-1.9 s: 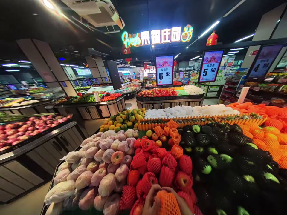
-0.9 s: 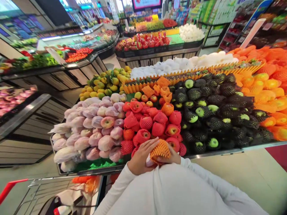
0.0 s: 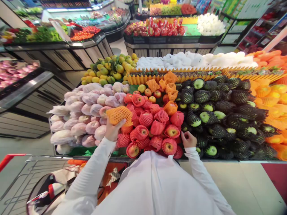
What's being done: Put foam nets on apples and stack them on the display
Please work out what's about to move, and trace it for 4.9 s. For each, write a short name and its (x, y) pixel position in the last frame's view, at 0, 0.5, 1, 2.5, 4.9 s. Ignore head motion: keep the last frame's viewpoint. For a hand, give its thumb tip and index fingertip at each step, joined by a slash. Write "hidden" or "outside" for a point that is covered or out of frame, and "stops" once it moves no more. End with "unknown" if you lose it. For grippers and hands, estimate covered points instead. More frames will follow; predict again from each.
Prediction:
apple in orange foam net: (119, 116) (158, 97) (160, 101) stops
red apple: (152, 99) (152, 99) (148, 91) (75, 137) (161, 157)
orange foam net: (173, 94) (173, 94) (173, 94) (170, 90) (171, 146)
left hand: (126, 120)/(118, 112) (161, 104)/(155, 95) (156, 96)/(151, 96) (91, 118)/(106, 116) (166, 160)/(166, 140)
right hand: (182, 132)/(183, 138) (180, 133)/(181, 139) (180, 133)/(181, 138) (167, 88)/(173, 87) (171, 152)/(166, 147)

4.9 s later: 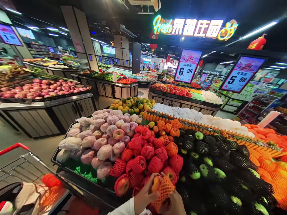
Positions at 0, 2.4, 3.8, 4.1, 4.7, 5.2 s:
red apple: (157, 185) (140, 169) (137, 170) (137, 144) (158, 135) (157, 135)
orange foam net: (165, 192) (137, 170) (136, 172) (137, 145) (158, 136) (157, 136)
left hand: (158, 196)/(162, 178) (134, 161)/(140, 162) (135, 178)/(143, 163) (138, 150)/(141, 138) (161, 139)/(159, 132) (162, 127)/(160, 127)

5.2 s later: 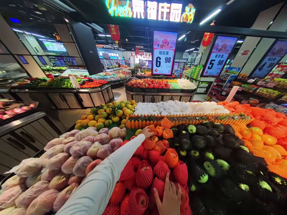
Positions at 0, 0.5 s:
left hand: (153, 132)/(150, 132) (145, 128)/(146, 126)

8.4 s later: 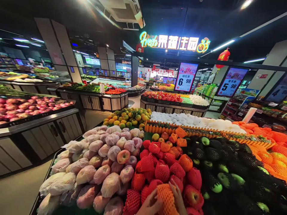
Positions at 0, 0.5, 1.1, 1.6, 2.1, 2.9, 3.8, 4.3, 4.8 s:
orange foam net: (166, 199) (171, 192) (169, 202) (157, 158) (152, 138) (148, 137) stops
red-yellow apple: (166, 202) (171, 194) (168, 203) (156, 158) (153, 138) (148, 137) stops
left hand: (159, 203)/(166, 189) (163, 200)/(167, 197) (171, 206)/(175, 190) (162, 167)/(158, 150) (155, 142)/(153, 135) (167, 143)/(167, 138) (182, 156)/(178, 144) (182, 155)/(177, 143) (171, 144)/(175, 149)

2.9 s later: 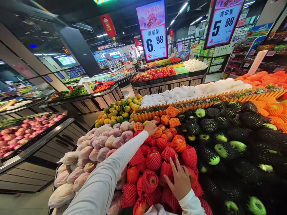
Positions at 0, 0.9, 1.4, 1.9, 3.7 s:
red apple: (173, 131) (174, 131) (173, 130) (160, 138) (138, 189)
orange foam net: (172, 111) (172, 111) (172, 111) (172, 111) (186, 184)
left hand: (157, 128)/(157, 122) (177, 135)/(171, 124) (177, 134)/(169, 123) (153, 132)/(163, 134) (133, 193)/(144, 183)
right hand: (167, 173)/(170, 159) (169, 176)/(169, 159) (169, 176)/(169, 159) (169, 171)/(170, 161) (180, 200)/(178, 190)

